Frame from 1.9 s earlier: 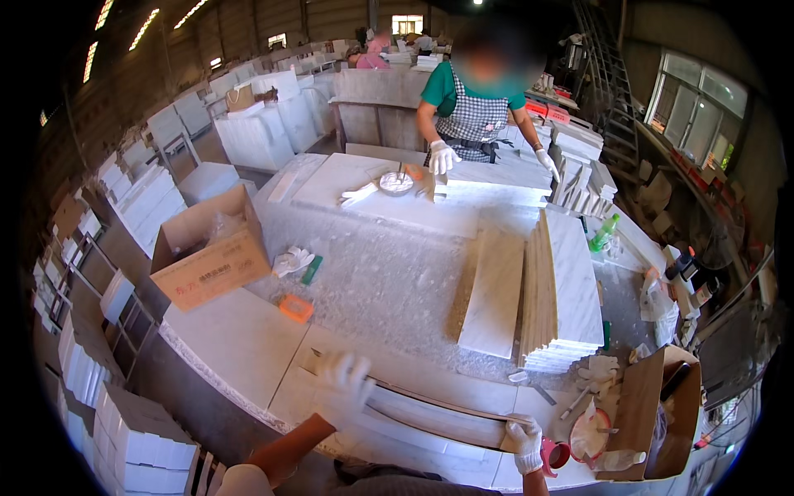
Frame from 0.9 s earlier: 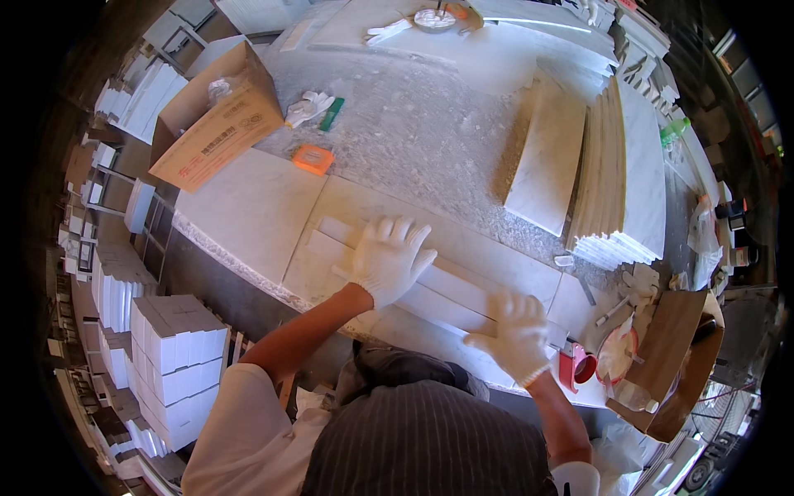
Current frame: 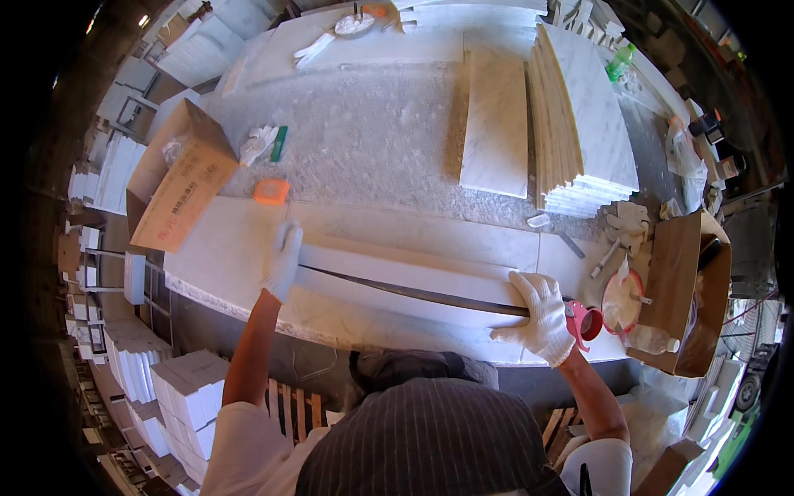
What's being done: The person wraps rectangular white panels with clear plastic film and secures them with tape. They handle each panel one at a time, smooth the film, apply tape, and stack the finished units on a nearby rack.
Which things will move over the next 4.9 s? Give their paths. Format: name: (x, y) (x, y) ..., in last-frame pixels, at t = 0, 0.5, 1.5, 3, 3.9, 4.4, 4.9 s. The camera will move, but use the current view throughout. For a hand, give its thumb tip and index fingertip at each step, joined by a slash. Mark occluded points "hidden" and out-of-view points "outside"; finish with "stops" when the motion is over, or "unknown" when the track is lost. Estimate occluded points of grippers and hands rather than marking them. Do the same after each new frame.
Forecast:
long white cardboard box: (409, 291) (410, 287) (392, 282) (433, 289) (419, 290) (424, 288) (411, 289)
red tape dispenser: (583, 324) (583, 324) (583, 324) (583, 324) (583, 324) (581, 319) (616, 331)
left hand: (297, 228)/(296, 222) (364, 257)/(362, 243) (308, 236)/(288, 209) (379, 319)/(381, 252) (384, 312)/(386, 247) stops
right hand: (497, 329)/(516, 274) (481, 331)/(504, 275) (452, 321)/(467, 270) (496, 330)/(509, 275) (522, 323)/(564, 279) (571, 339)/(588, 321) (627, 357)/(620, 314)

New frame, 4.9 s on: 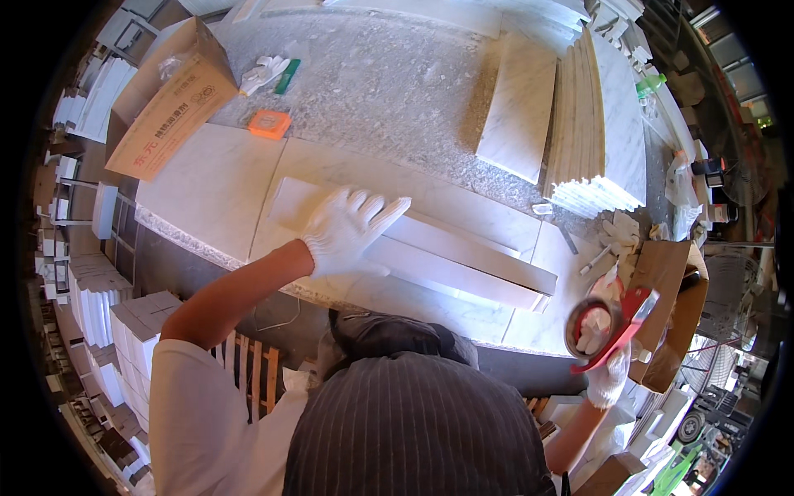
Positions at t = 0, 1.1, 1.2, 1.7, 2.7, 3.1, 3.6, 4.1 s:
long white cardboard box: (419, 250) (351, 213) (351, 213) (351, 213) (350, 234) (348, 247) (350, 248) (407, 235)
red tape dispenser: (608, 329) (430, 265) (427, 267) (419, 267) (383, 244) (383, 242) (379, 242) (377, 238)
left hand: (381, 269)/(400, 199) (394, 236)/(403, 231) (400, 230)/(404, 255) (372, 226)/(377, 238) (268, 189)/(290, 178) (293, 196)/(289, 182) (302, 237)/(285, 182) (318, 227)/(325, 171)
right hand: (619, 355)/(612, 314) (441, 306)/(438, 279) (438, 310)/(435, 284) (437, 309)/(429, 279) (400, 273)/(398, 237) (399, 271)/(392, 237) (394, 272)/(396, 243) (393, 265)/(398, 244)

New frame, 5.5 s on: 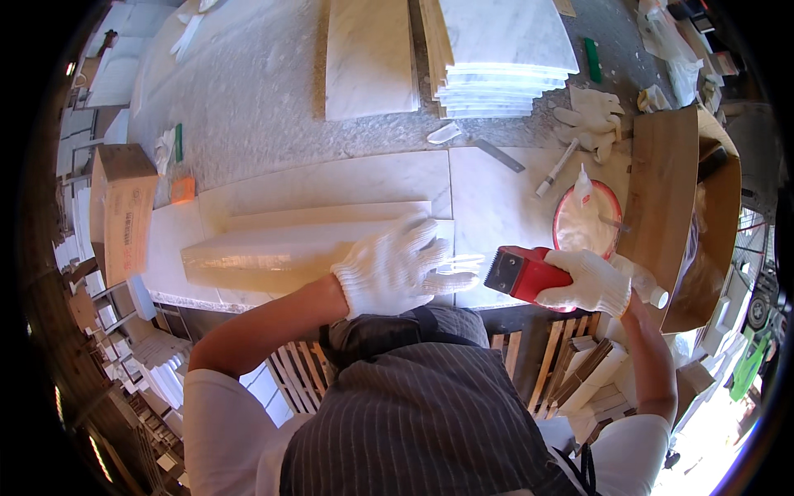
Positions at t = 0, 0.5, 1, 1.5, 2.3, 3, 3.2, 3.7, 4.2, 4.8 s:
long white cardboard box: (325, 254) (318, 259) (310, 259) (308, 256) (304, 254) (320, 246) (317, 249) (318, 244) (313, 261) (290, 260)
red tape dispenser: (527, 275) (476, 259) (523, 241) (530, 254) stops
left hand: (435, 289)/(470, 275) (441, 282)/(439, 274) (457, 291)/(446, 264) (312, 215)/(301, 188) (204, 227)/(231, 227) (251, 244)/(262, 259) (257, 244)/(269, 259) (255, 229)/(268, 241) (241, 245)/(249, 241) (216, 270)/(210, 256)
right hand: (542, 297)/(551, 277) (477, 272)/(496, 256) (512, 267)/(528, 249) (445, 239)/(454, 202) (454, 243)/(459, 208) (463, 222)/(457, 219) (451, 216)/(447, 216) (433, 226)/(433, 218) (421, 256)/(424, 239) (416, 265)/(422, 231)

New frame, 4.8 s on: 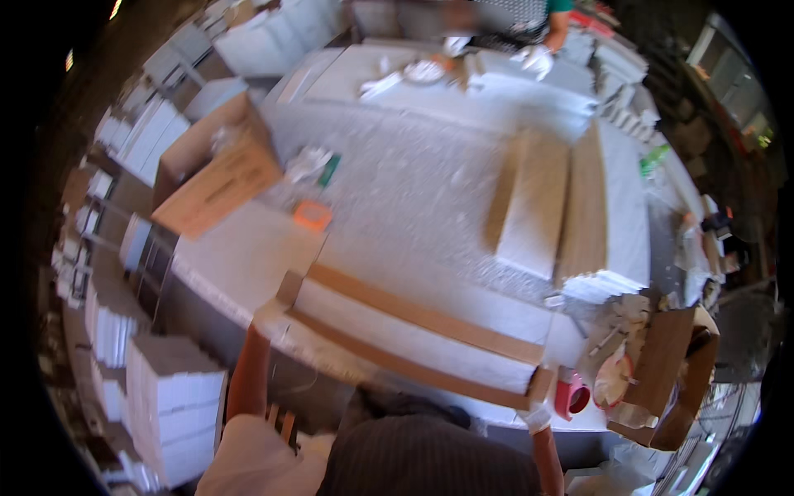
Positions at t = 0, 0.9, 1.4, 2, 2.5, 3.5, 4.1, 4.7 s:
left hand: (302, 305)/(301, 287) (303, 318)/(301, 276) (314, 305)/(306, 272) (353, 308)/(338, 310) (374, 328)/(380, 282) (321, 277)/(318, 262) (377, 351)/(392, 303) (382, 337)/(393, 306)
right hand: (520, 379)/(527, 358) (527, 366)/(525, 347) (527, 362)/(527, 355) (474, 400)/(495, 352) (424, 364)/(442, 329) (425, 367)/(437, 342) (440, 381)/(453, 343) (485, 388)/(504, 353)

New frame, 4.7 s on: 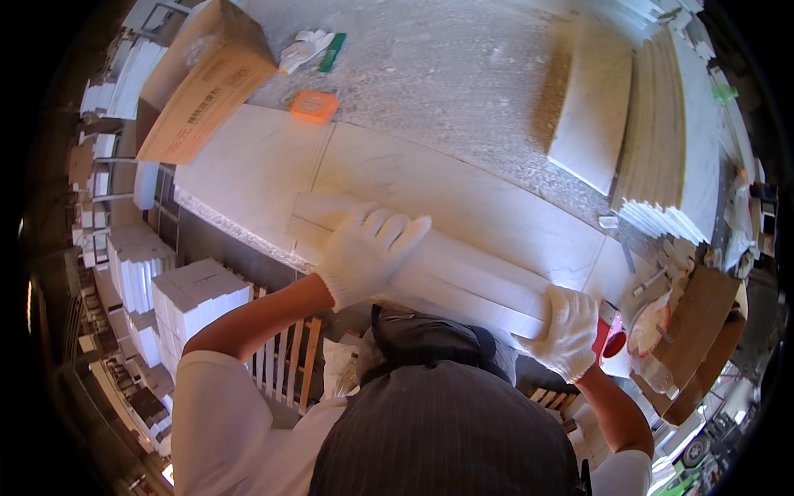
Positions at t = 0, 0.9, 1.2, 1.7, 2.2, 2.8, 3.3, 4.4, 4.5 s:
long white cardboard box: (432, 270) (452, 277) (448, 274) (428, 261) (414, 270) (390, 269) (397, 253) (395, 259) (398, 259)
red tape dispenser: (609, 337) (609, 337) (608, 332) (503, 321) (461, 317) (449, 316) (393, 286) stops
left hand: (401, 258)/(416, 220) (401, 264)/(413, 207) (411, 261)/(420, 207) (405, 267)/(414, 213) (408, 276)/(402, 215) (409, 258)/(421, 270) (289, 187)/(297, 191) (321, 250)/(319, 167) (326, 255)/(331, 173)
right hand: (520, 326)/(550, 289) (583, 345)/(610, 340) (598, 337)/(615, 326) (495, 348)/(508, 295) (472, 346)/(470, 308) (470, 345)/(471, 321) (416, 305)/(424, 273) (413, 299)/(421, 265) (411, 300)/(421, 268)

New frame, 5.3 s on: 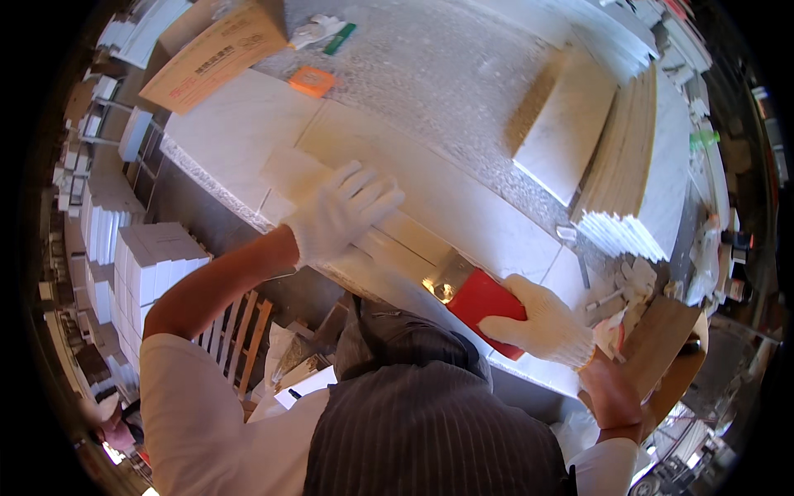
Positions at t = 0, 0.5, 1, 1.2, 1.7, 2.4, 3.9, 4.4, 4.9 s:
long white cardboard box: (378, 236) (410, 254) (428, 264) (420, 256) (424, 259) (406, 235) (377, 257) stops
red tape dispenser: (478, 301) (540, 343) (540, 343) (519, 320) (556, 333) (556, 347) stops
left hand: (372, 256)/(395, 196) (468, 324)/(500, 274) (501, 329)/(534, 314) (505, 329)/(502, 322) (516, 346)/(510, 320) (293, 130)/(291, 127) (270, 175)/(295, 177) (285, 195)/(305, 190) (324, 183)/(336, 196)
right hand: (487, 325)/(496, 296) (549, 370)/(555, 351) (548, 352)/(551, 347) (518, 328)/(526, 328) (546, 344)/(562, 342) (510, 293)/(515, 277) (513, 342)/(519, 315) (510, 322)/(494, 307) (502, 297)/(486, 285)

